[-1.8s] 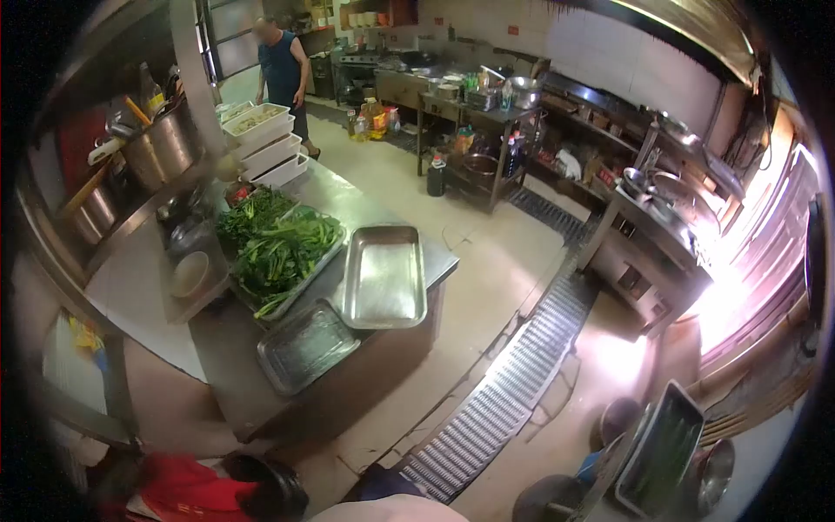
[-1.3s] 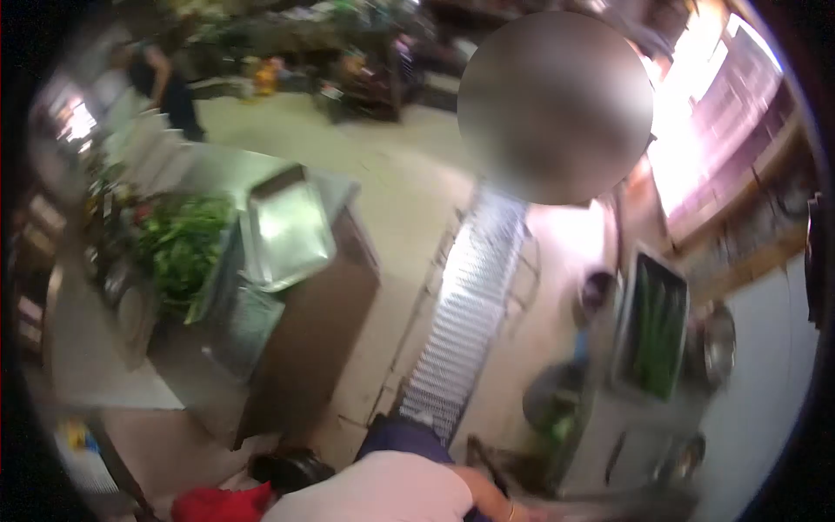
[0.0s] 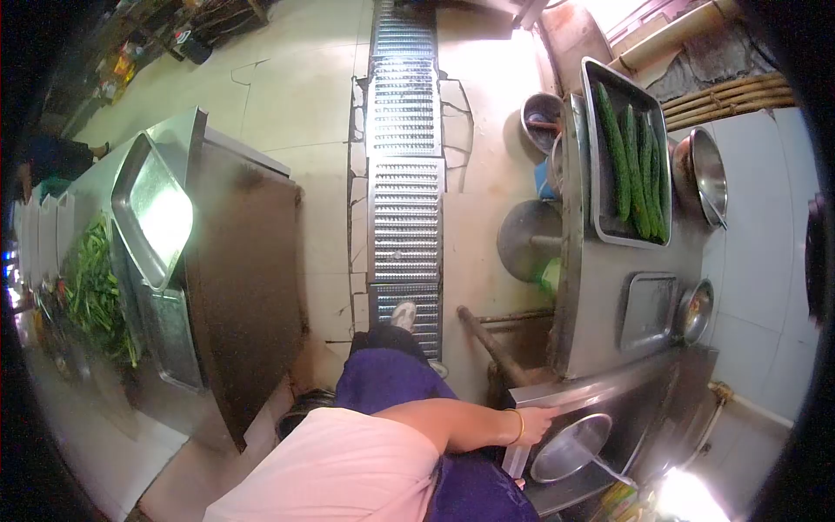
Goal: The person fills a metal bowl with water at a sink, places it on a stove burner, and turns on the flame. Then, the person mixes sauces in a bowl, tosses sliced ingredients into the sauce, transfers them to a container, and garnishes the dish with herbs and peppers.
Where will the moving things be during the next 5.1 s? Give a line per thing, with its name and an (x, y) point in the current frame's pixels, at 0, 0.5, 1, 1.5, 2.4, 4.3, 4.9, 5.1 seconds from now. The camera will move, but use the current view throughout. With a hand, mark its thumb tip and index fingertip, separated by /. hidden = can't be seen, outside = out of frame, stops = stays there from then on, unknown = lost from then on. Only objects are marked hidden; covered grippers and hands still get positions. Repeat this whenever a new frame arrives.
left hand: (525, 437)/(530, 432) (525, 438)/(529, 432) (523, 437)/(528, 431) (506, 451)/(537, 440) unknown
right hand: (515, 462)/(525, 462) (512, 470)/(522, 470) (501, 481)/(517, 480) (489, 481)/(528, 476) (493, 507)/(510, 507) unknown

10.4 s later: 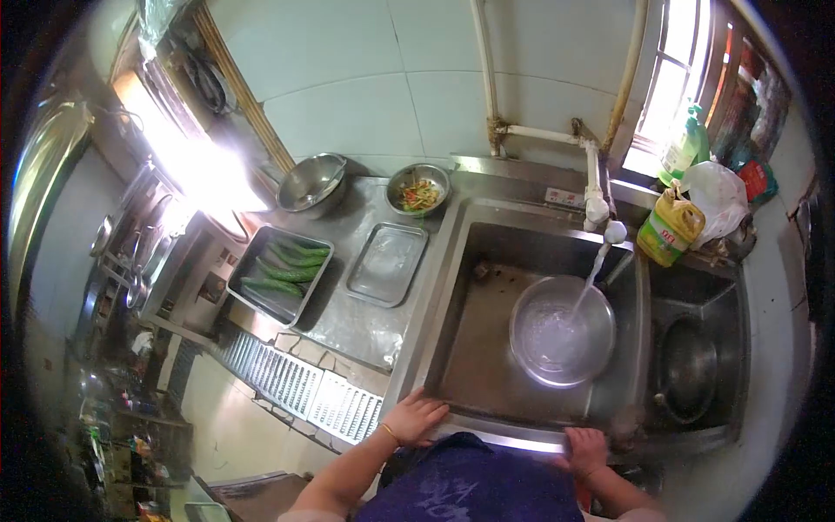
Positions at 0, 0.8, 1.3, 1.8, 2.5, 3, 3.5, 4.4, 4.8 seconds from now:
left hand: (427, 443)/(447, 406) (428, 442)/(447, 406) (429, 442)/(447, 406) (428, 443)/(447, 407) (429, 441)/(448, 406) (436, 419)/(425, 382) (419, 402)/(414, 385) stops
right hand: (555, 459)/(569, 432) (554, 460)/(569, 432) (556, 459)/(570, 431) (554, 459)/(571, 430) (557, 459)/(571, 431) (561, 439)/(571, 428) (598, 315)/(602, 306) (613, 245)/(631, 243) (606, 271)/(606, 261)

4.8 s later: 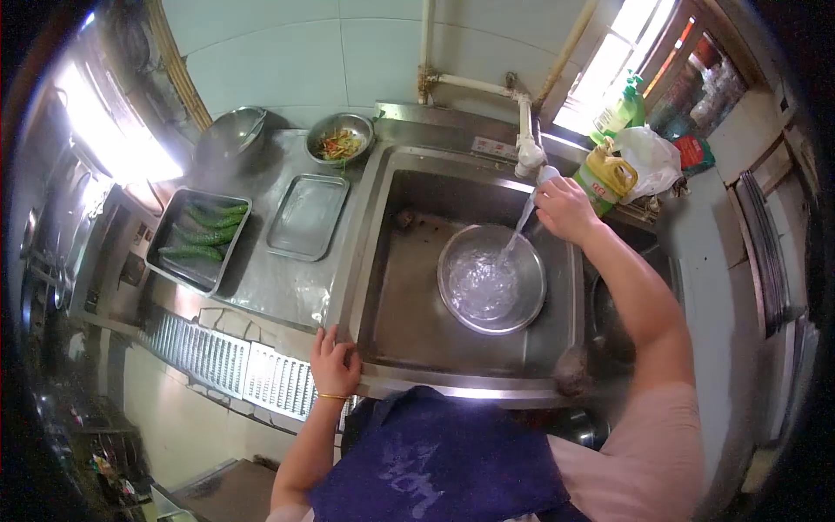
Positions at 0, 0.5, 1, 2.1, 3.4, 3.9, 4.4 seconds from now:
large steel bowl: (491, 278) (491, 278) (491, 278) (490, 277) (98, 363) (69, 416) hidden
white tap knob: (549, 176) (548, 176) (549, 171) (518, 212) hidden hidden hidden
left hand: (352, 354)/(350, 347) (352, 355)/(350, 349) (352, 356)/(351, 348) (449, 304)/(447, 309) (88, 404)/(94, 397) (85, 458)/(84, 455) unknown
right hand: (542, 212)/(542, 204) (564, 200)/(551, 187) (558, 201)/(554, 194) (524, 256)/(531, 251) (99, 289)/(107, 288) (55, 372)/(57, 373) unknown

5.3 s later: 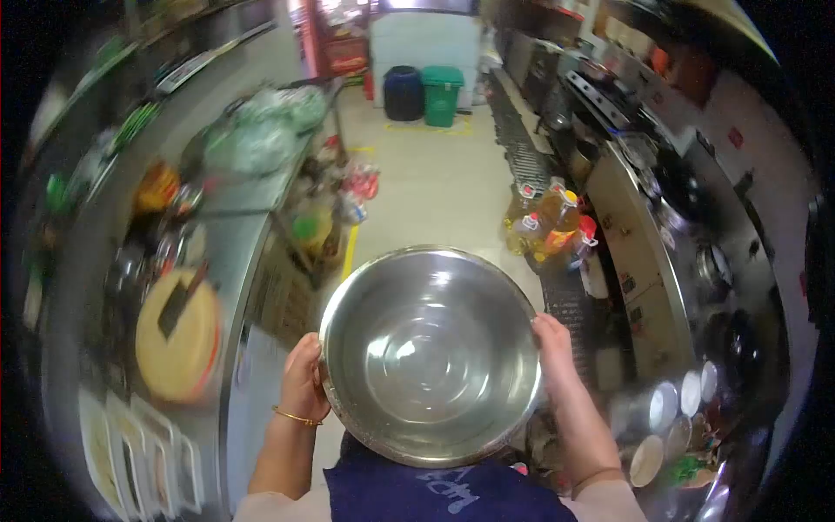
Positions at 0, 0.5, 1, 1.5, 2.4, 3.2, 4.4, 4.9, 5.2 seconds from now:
large steel bowl: (429, 355) (489, 131) (511, 73) (567, 75) (623, 93) stops
blue-handled gas lighter: hidden (616, 133) (616, 133) (616, 133) (616, 133) (616, 135) (612, 107) (610, 135) (620, 135)
left hand: (313, 340)/(334, 338) (427, 104)/(437, 110) (482, 47)/(486, 52) (547, 57)/(548, 59) (613, 80)/(613, 81) (598, 101)/(595, 98) (598, 102)/(596, 105) stops
right hand: (535, 318)/(529, 312) (535, 119)/(529, 122) (542, 81)/(540, 84) (589, 84)/(591, 87) (640, 101)/(644, 108) (608, 133)/(615, 135) (607, 103)/(614, 107) (601, 129)/(610, 132) (611, 129)/(620, 131)

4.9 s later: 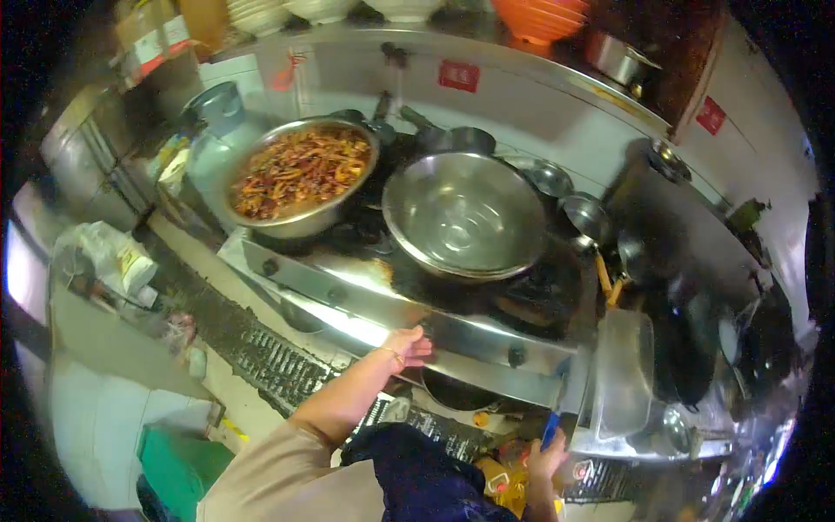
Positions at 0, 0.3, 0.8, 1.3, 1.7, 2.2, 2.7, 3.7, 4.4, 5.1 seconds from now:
blue-handled gas lighter: (553, 418) (561, 381) (560, 388) (560, 388) (560, 388) (560, 388) (560, 388) (560, 388) (560, 388) hidden
black stove knob: (421, 331) (421, 333) (424, 333) (414, 332) (421, 337) (437, 356) (450, 378) hidden hidden hidden
left hand: (422, 327)/(425, 336) (422, 326)/(424, 334) (422, 325)/(425, 334) (425, 326)/(429, 335) (426, 322)/(428, 333) (424, 316)/(424, 332) (435, 494)/(427, 489) outside (639, 492)/(635, 490) (712, 429)/(709, 428)
right hand: (538, 442)/(559, 428) (549, 408)/(571, 396) (489, 478)/(510, 469) (446, 508)/(456, 505) outside outside outside outside (745, 373)/(747, 364) (732, 345)/(731, 336)

